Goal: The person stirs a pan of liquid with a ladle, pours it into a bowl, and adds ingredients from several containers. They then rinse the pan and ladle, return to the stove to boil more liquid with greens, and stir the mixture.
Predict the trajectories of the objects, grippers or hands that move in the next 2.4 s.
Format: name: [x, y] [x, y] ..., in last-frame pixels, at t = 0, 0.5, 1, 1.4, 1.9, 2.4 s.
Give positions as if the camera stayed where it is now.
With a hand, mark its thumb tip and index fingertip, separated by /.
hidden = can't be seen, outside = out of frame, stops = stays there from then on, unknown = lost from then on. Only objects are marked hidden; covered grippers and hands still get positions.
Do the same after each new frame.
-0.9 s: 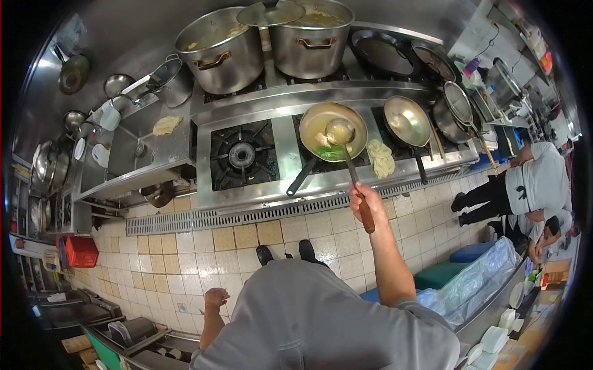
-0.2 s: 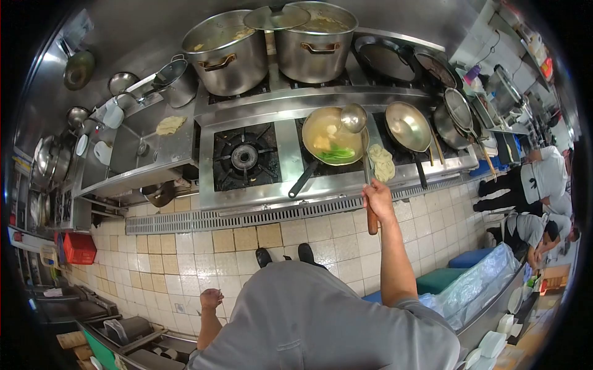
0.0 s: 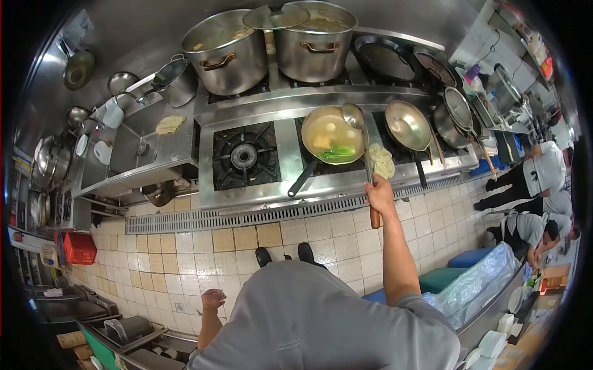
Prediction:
steel ladle with wooden handle: [367, 153] [345, 157] [371, 136] [335, 107] [189, 38] [181, 42]
left hand: [221, 292]/[220, 291] [221, 290]/[221, 292] [221, 291]/[221, 291] [195, 253]/[194, 254] [164, 242]/[167, 243] [181, 272]/[183, 277]
right hand: [366, 183]/[366, 184] [355, 177]/[352, 179] [371, 184]/[371, 176] [321, 149]/[327, 140] [195, 47]/[198, 50] [182, 36]/[186, 37]

